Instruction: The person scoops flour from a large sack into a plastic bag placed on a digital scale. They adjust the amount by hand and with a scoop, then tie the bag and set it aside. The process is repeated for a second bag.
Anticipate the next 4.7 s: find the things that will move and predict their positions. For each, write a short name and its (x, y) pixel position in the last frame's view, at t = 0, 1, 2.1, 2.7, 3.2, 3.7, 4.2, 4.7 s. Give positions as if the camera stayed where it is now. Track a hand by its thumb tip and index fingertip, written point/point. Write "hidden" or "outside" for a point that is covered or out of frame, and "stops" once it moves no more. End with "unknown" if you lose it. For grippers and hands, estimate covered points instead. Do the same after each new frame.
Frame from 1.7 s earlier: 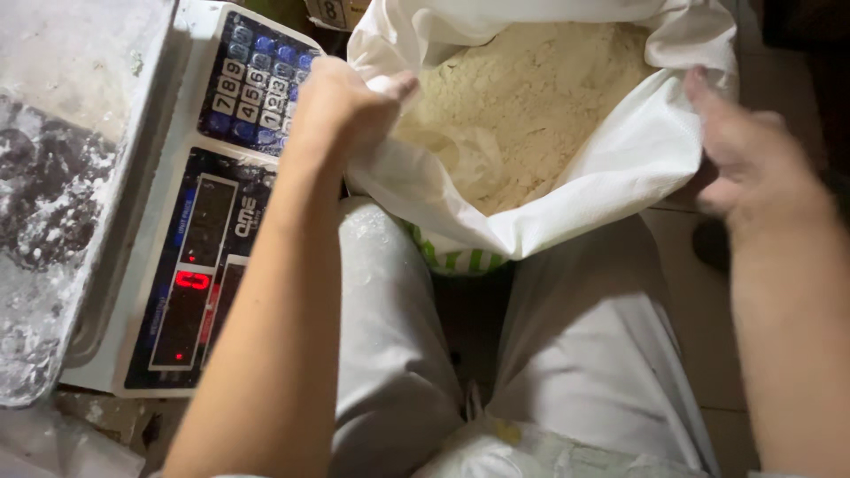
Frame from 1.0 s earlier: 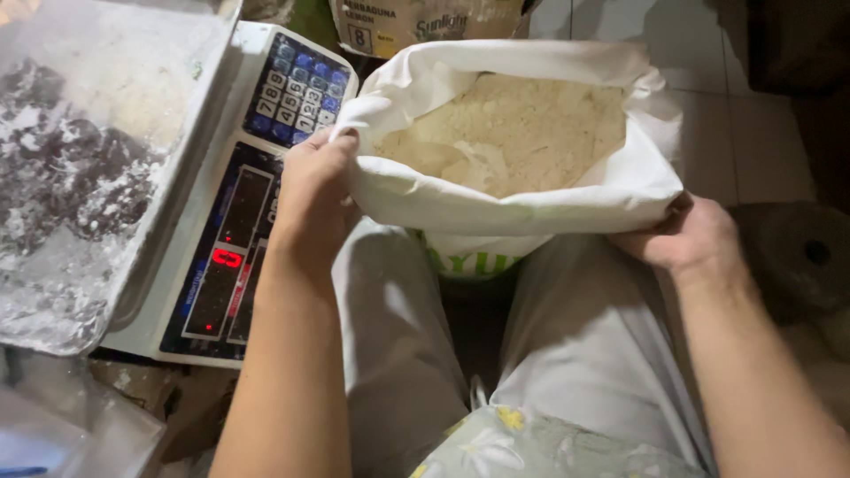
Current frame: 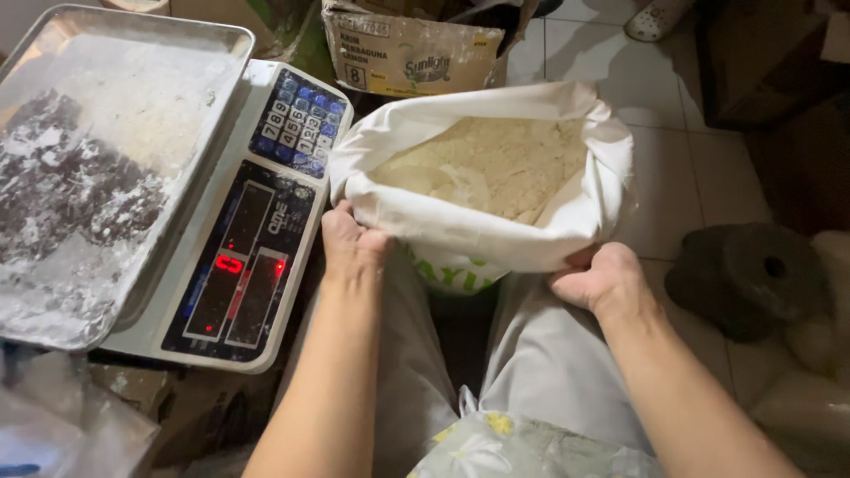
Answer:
white flour sack with green lettering: (481, 179) (485, 184) (492, 213) (486, 169) (506, 176) (508, 175) (491, 170) (493, 169)
left hand: (353, 192)/(368, 176) (506, 105)/(504, 44) (461, 157)/(467, 141) unknown
right hand: (583, 243)/(567, 223) (573, 131)/(635, 78) (581, 206)/(566, 194) (588, 114)/(617, 95) (623, 79)/(601, 100) (625, 82)/(593, 97) (605, 89)/(609, 101) (501, 84)/(512, 79)

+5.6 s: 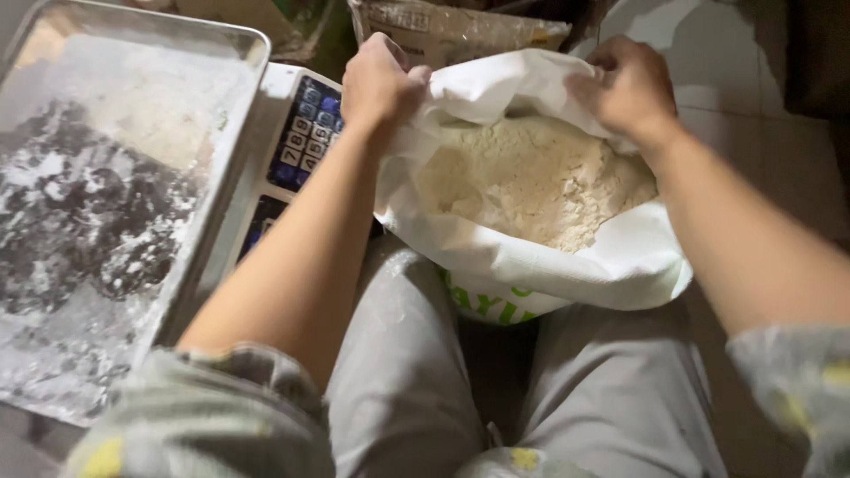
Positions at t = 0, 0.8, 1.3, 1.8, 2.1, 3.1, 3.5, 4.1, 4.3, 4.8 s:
white flour sack with green lettering: (531, 186) (531, 231) (440, 303) stops
left hand: (429, 72)/(402, 64) (433, 298)/(415, 269) outside outside outside outside outside outside outside outside
right hand: (572, 79)/(591, 65) (457, 210)/(456, 186) (174, 405)/(154, 383) outside outside outside outside outside outside outside

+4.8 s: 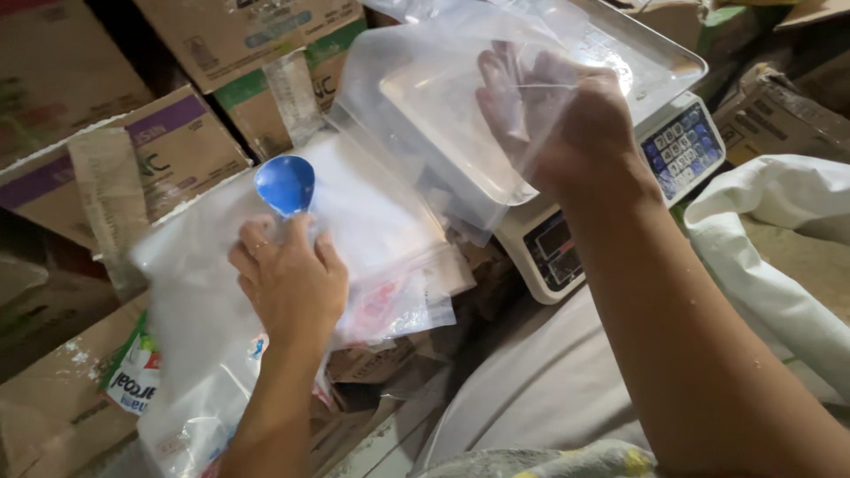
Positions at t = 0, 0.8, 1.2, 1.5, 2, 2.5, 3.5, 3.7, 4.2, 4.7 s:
blue plastic spoon: (290, 206) (305, 220) stops
clear plastic bag: (458, 113) (586, 141) (574, 134) (576, 130) (568, 110) (548, 141) (573, 160) (580, 162) (572, 170) (575, 182)
clear plastic bag: (452, 126) (620, 159) (600, 152) (590, 155) (260, 213) (273, 227) (329, 290) stops
left hand: (325, 237)/(313, 219) (487, 174)/(484, 183) (493, 189)/(477, 198) (485, 193)/(478, 201) (174, 208)/(169, 215) unknown
right hand: (550, 65)/(525, 50) (669, 136)/(666, 134) (529, 211)/(544, 168) (530, 194)/(528, 197) (681, 145)/(658, 147) (701, 140)/(684, 138) (579, 195)/(610, 214) (581, 203)/(602, 195) (591, 214)/(559, 211) (640, 191)/(600, 191)

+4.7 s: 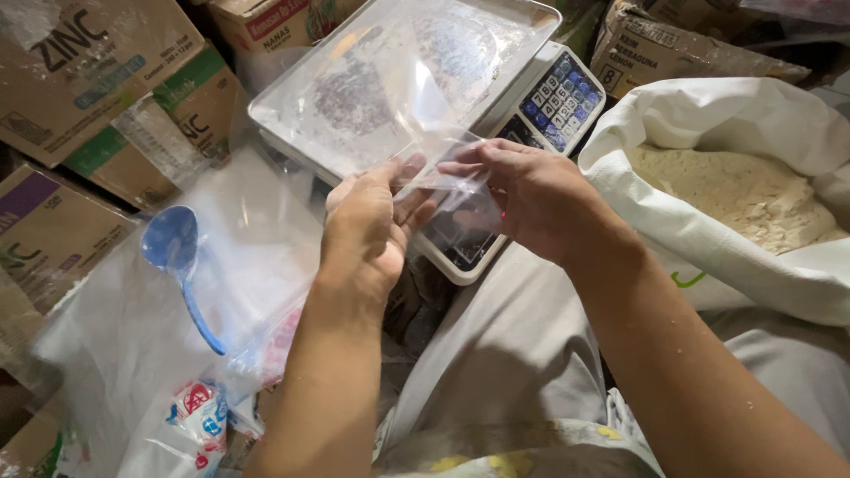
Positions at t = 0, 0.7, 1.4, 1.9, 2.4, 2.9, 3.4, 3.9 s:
clear plastic bag: (425, 153) (459, 161) (467, 170) (475, 144) (526, 149) (552, 150) (531, 158) (557, 137)
left hand: (396, 160)/(396, 161) (370, 151)/(405, 158) (430, 136)/(456, 161) (359, 119)/(393, 78) (401, 114)/(429, 116) (509, 136)/(497, 107) (452, 156)/(464, 113) (458, 154)/(466, 100)
right hand: (489, 145)/(457, 154) (531, 125)/(493, 127) (506, 148)/(485, 150) (553, 124)/(550, 120) (673, 69)/(636, 44) (574, 127)/(582, 67) (614, 156)/(641, 97) (656, 102)/(682, 42)

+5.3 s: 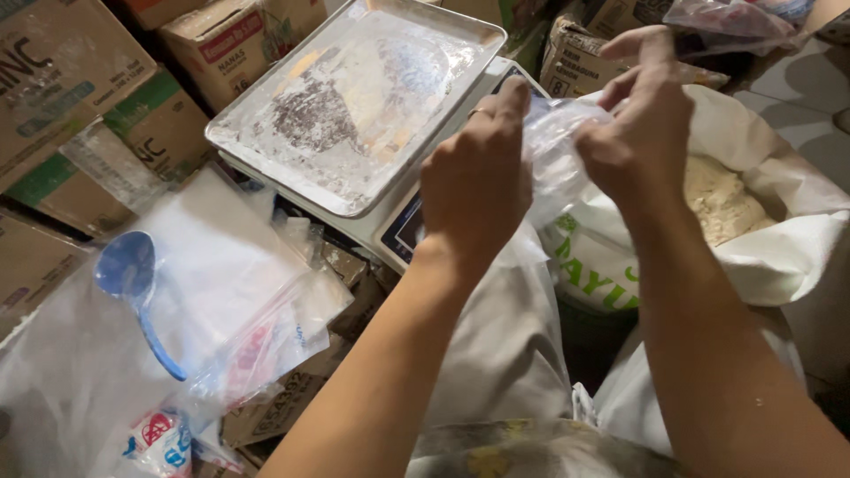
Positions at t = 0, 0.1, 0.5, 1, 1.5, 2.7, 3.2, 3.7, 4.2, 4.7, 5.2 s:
clear plastic bag: (555, 162) (557, 167) (554, 162) (595, 200) (561, 184) (540, 180) (536, 180) (539, 183) (539, 184) (541, 184) (547, 188)
translucent plastic scoop cup: hidden hidden hidden hidden hidden (631, 209) (640, 206) (638, 214) (655, 162) (679, 185) (676, 192)
left hand: (496, 141)/(506, 98) (511, 113)/(518, 76) (475, 113)/(506, 97) (556, 164)/(576, 117) (534, 171)/(533, 142) (487, 165)/(497, 145) (484, 170)/(494, 149) (489, 177)/(499, 153) (487, 177)/(498, 154) (492, 179)/(502, 157) (496, 180)/(507, 157)
right hand: (592, 121)/(621, 56) (558, 128)/(612, 52) (590, 165)/(637, 88) (565, 161)/(553, 157) (627, 134)/(614, 137) (609, 200)/(639, 184) (647, 179)/(640, 168) (637, 233)/(612, 207) (684, 200)/(647, 125) (697, 183)/(661, 146) (681, 210)/(675, 164)

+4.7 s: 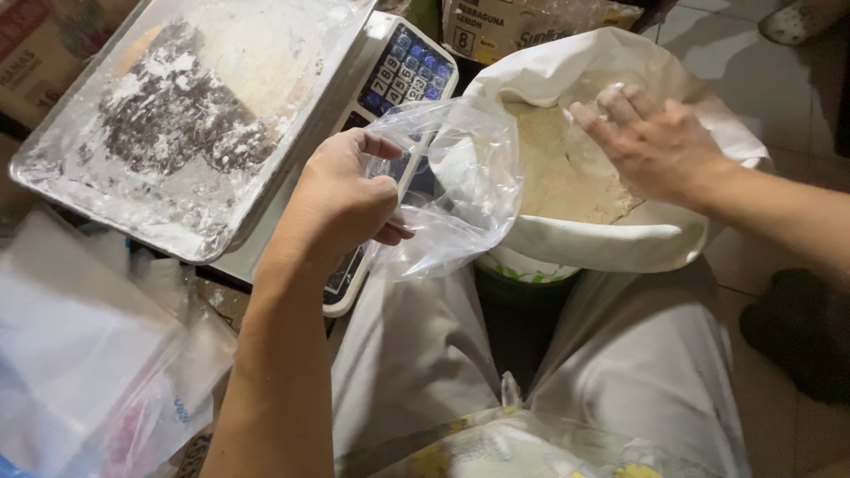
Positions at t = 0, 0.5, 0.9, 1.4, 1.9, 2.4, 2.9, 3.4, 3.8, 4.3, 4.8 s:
clear plastic bag: (445, 186) (451, 191) (451, 193) (447, 190) (416, 183) (436, 161) (478, 144) (497, 136) (484, 153) (461, 166) (452, 172)
translucent plastic scoop cup: (604, 149) (604, 152) (596, 177) (570, 200) (542, 194) (574, 145) (626, 51) (576, 33) (526, 53) (502, 78) (462, 87)
left hand: (383, 191)/(397, 155) (388, 192)/(401, 156) (390, 197)/(408, 150) (378, 196)/(405, 149) (337, 206)/(363, 140) (394, 135)/(398, 123) (475, 74)/(452, 91) (521, 55)/(533, 43) (475, 96)/(479, 33) (452, 100)/(479, 43) (400, 129)/(415, 61)
right hand: (623, 143)/(583, 106) (610, 171)/(601, 121) (577, 200)/(602, 171) (552, 200)/(583, 201) (575, 174)/(574, 178) (644, 110)/(644, 116) outside/(716, 2) (545, 52)/outside (499, 107)/outside (488, 128)/(498, 21) (528, 90)/(524, 98)

